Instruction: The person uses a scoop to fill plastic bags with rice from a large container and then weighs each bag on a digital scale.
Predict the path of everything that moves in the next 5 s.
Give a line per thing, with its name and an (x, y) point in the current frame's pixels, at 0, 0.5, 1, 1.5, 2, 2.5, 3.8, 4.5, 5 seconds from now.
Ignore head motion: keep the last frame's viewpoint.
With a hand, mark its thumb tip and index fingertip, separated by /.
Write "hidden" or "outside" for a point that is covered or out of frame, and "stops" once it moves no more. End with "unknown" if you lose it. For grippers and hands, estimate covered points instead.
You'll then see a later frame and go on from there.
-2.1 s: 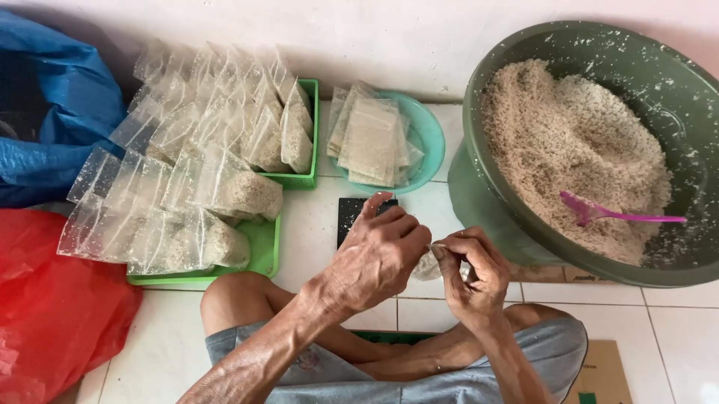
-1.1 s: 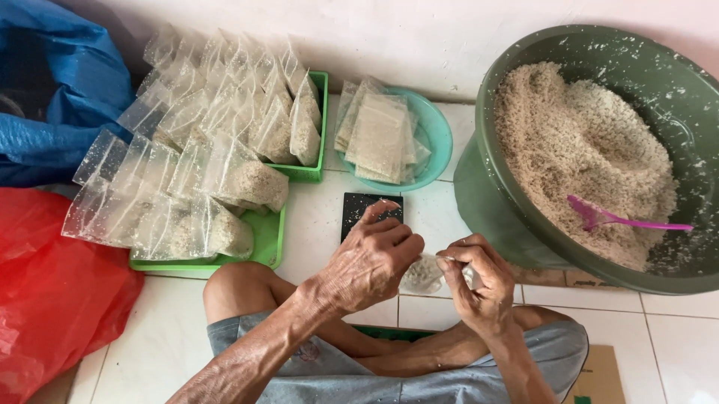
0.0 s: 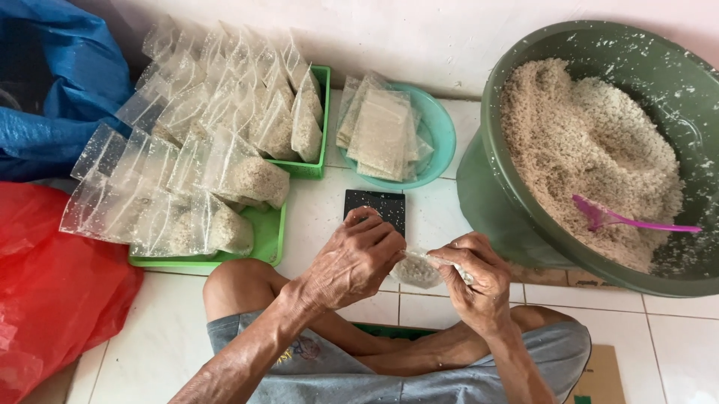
filled clear zip bag of rice: (418, 268) (414, 268) (402, 259) (361, 258) (251, 213) (251, 217) (253, 233) stops
left hand: (399, 254)/(394, 251) (386, 251)/(382, 252) (373, 245)/(367, 249) (369, 283)/(358, 232) (263, 216)/(261, 229) (243, 218)/(243, 219) (373, 168)/(357, 151) (401, 146)/(372, 113) (409, 129)/(375, 98)
right hand: (434, 263)/(431, 256) (436, 261)/(433, 253) (425, 245)/(423, 242) (380, 232)/(374, 233) (368, 211)/(368, 193) (432, 223)/(430, 213) (549, 178)/(555, 160) (533, 177)/(540, 161) (541, 178)/(549, 163)

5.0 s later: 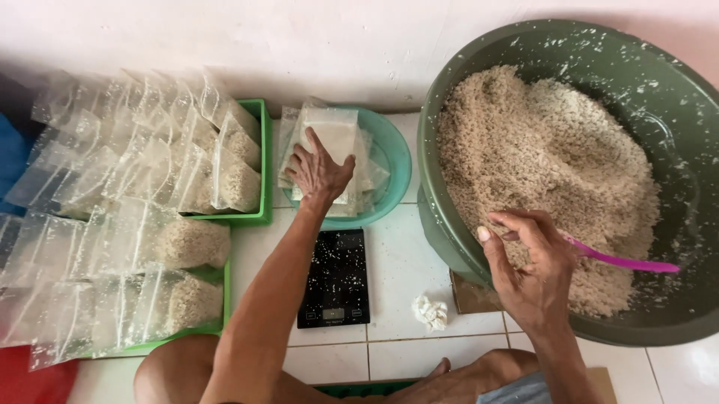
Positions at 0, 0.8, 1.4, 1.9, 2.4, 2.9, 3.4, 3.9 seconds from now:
clear plastic zip bag: (330, 140) (448, 238) (401, 283) (389, 275) (436, 212) (534, 144) (524, 153) (535, 153)
pink plastic scoop: (586, 250) (586, 250) (586, 250) (586, 250) (586, 250) (572, 248) (575, 241) (656, 240)
left hand: (351, 159)/(307, 129) (458, 312)/(423, 249) (431, 384)/(347, 279) (396, 348)/(346, 276) (470, 306)/(380, 203) (594, 204)/(529, 95) (577, 204)/(530, 107) (583, 200)/(542, 113)
right hand: (484, 236)/(491, 217) (520, 266)/(509, 244) (426, 321)/(408, 310) (417, 310)/(404, 302) (576, 275)/(577, 247) (603, 247)/(598, 232) (615, 258)/(625, 263) (694, 237)/outside

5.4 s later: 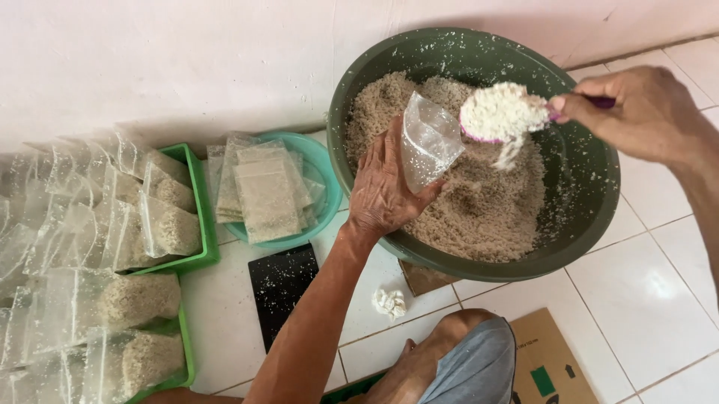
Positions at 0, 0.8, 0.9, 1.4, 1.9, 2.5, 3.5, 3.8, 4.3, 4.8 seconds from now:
clear plastic zip bag: (428, 143) (431, 146) (432, 145) (424, 142) (421, 140) (413, 137) (422, 143) stops
pink plastic scoop: (521, 114) (465, 118) (454, 125) (434, 130) (507, 94) (502, 150) (483, 173) (502, 135) (496, 102) (481, 101)
left hand: (447, 181)/(396, 117) (440, 177)/(396, 116) (440, 176)/(396, 116) (445, 173)/(387, 113) (440, 167)/(388, 110) (440, 167)/(380, 110) (441, 180)/(389, 105) (439, 176)/(389, 111) (437, 174)/(389, 111) (431, 175)/(390, 111)
right hand: (571, 108)/(571, 110) (500, 96)/(507, 98) (485, 99)/(515, 117) (487, 109)/(485, 101) (552, 79)/(572, 81) (533, 148)/(541, 159) (495, 164)/(495, 178) (542, 131)/(538, 138) (543, 93)/(542, 105) (528, 82)/(540, 68)

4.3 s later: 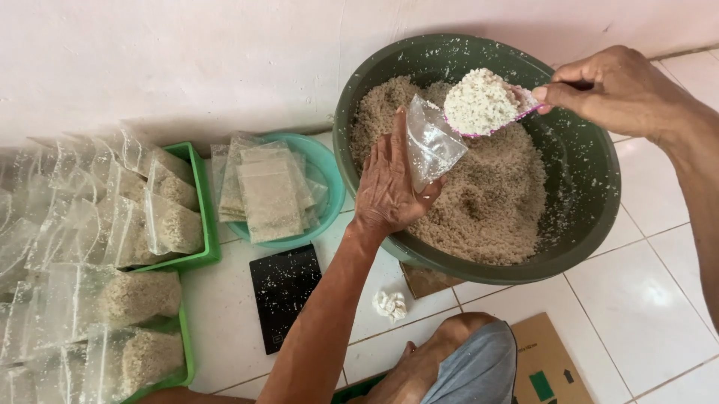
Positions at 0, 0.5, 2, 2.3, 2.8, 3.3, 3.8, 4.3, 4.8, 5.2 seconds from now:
clear plastic zip bag: (429, 144) (432, 148) (431, 151) (440, 140) (449, 133) (443, 135) (423, 121) (451, 137) (453, 139) (457, 151)
pink plastic scoop: (503, 105) (488, 105) (424, 93) (427, 62) (446, 52) (424, 53) (480, 54) (496, 191) (458, 209) (517, 190)
left hand: (444, 176)/(398, 113) (437, 177)/(399, 113) (450, 179)/(400, 115) (459, 189)/(402, 118) (459, 192)/(406, 119) (457, 191)/(408, 118) (443, 169)/(399, 128) (451, 184)/(413, 124) (448, 180)/(415, 120) (453, 194)/(425, 132)
right hand: (550, 98)/(547, 110) (536, 87)/(547, 74) (446, 134)/(448, 137) (455, 108)/(459, 111) (473, 95)/(475, 95) (464, 91)/(476, 104) (525, 87)/(520, 92) (535, 191)/(532, 190) (470, 199)/(469, 206) (550, 186)/(550, 193)

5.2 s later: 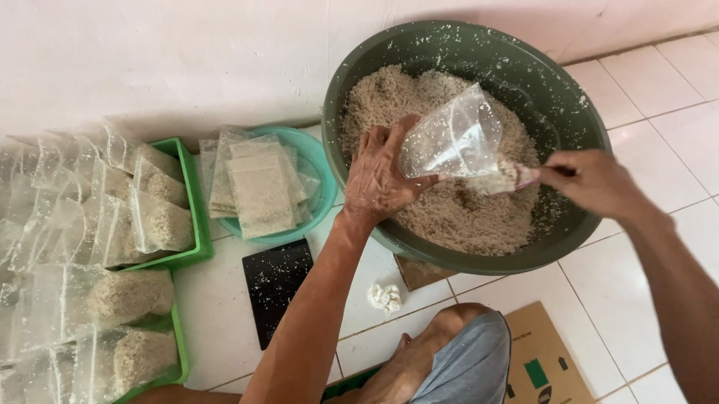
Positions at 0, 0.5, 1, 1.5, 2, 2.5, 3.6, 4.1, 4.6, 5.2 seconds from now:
clear plastic zip bag: (451, 138) (450, 143) (449, 141) (448, 144) (439, 125) (440, 124) (449, 134) (450, 140) (453, 143) (441, 127)
pink plastic scoop: (511, 177) (540, 139) (557, 115) (498, 130) (479, 101) (514, 154) (542, 127) (535, 108) (496, 127) (467, 107)
left hand: (447, 181)/(418, 118) (433, 183)/(420, 125) (436, 182)/(414, 124) (434, 180)/(411, 128) (444, 167)/(403, 123) (437, 167)/(398, 126) (442, 174)/(401, 133) (444, 179)/(404, 139) (442, 179)/(404, 143) (448, 176)/(396, 136)
right hand: (544, 172)/(544, 180) (581, 136)/(590, 138) (615, 116)/(613, 125) (545, 121)/(547, 119) (514, 71)/(564, 99) (549, 157)/(555, 165) (594, 125)/(593, 135) (584, 104)/(590, 112) (543, 110)/(551, 107) (506, 90)/(539, 104)

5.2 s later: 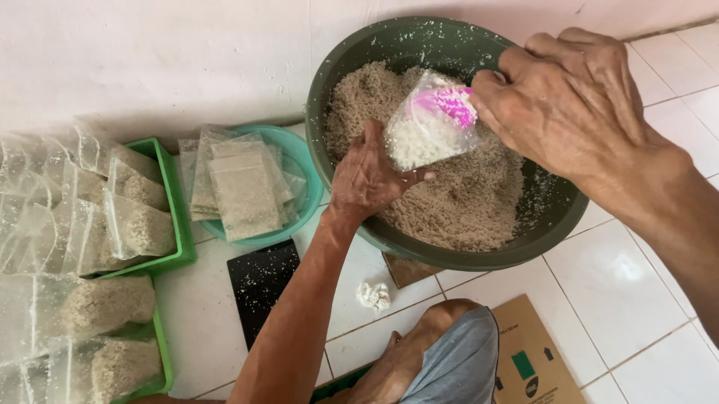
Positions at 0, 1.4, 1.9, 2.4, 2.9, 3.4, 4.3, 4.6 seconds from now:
clear plastic zip bag: (428, 125) (405, 113) (413, 114) (425, 123) (425, 131) (428, 129) (428, 131) (429, 123)
pink plastic scoop: (453, 104) (476, 178) (437, 190) (519, 115) (504, 95) (480, 99) (488, 100) (521, 104)
left hand: (435, 174)/(382, 135) (411, 144)/(383, 127) (429, 147)/(392, 135) (427, 162)/(385, 136) stops
right hand: (491, 86)/(524, 100) (509, 176)/(509, 173) (457, 189)/(468, 201) (570, 111)/(568, 127) (559, 84)/(572, 92) (528, 86)/(542, 85) (533, 97)/(557, 107) (566, 121)/(572, 131)

